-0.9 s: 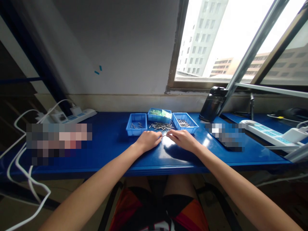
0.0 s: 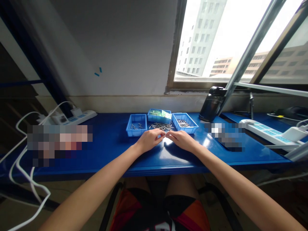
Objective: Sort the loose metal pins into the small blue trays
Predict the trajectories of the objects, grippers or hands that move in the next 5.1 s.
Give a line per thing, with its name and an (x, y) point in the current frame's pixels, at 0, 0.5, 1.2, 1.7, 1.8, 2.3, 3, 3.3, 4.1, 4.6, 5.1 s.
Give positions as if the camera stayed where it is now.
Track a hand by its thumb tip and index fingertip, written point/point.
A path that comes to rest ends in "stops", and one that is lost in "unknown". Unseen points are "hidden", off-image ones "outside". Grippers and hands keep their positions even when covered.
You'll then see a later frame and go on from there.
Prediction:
small metal pin: (166, 134) (165, 136) (172, 128) hidden hidden hidden hidden hidden hidden hidden hidden
left hand: (164, 137)/(165, 136) (164, 137)/(163, 138) (162, 134)/(159, 135) (160, 137)/(158, 137) (160, 137)/(158, 137) (160, 136)/(157, 137) (161, 133)/(161, 133) (162, 132)/(161, 133) (165, 133)/(164, 132) stops
right hand: (167, 136)/(166, 138) (167, 138)/(165, 138) (173, 130)/(173, 133) (172, 133)/(171, 134) (169, 137)/(168, 135) (168, 134)/(168, 135) (169, 134)/(168, 132) (169, 134)/(168, 132) (169, 133)/(168, 134) (168, 134)/(169, 138) (169, 136)/(167, 132)

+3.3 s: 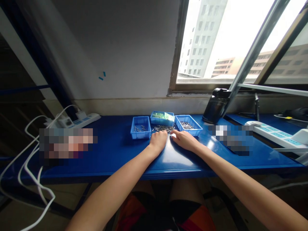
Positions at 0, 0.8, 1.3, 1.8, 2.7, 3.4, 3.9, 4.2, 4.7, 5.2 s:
left hand: (165, 135)/(164, 136) (168, 136)/(167, 135) (171, 137)/(170, 136) (169, 137)/(169, 136) (170, 139)/(168, 138) stops
right hand: (173, 137)/(171, 134) (173, 136)/(171, 137) (172, 136)/(173, 140) (173, 138)/(170, 134) (172, 139)/(170, 136) (172, 139)/(170, 137) (173, 140)/(170, 137) stops

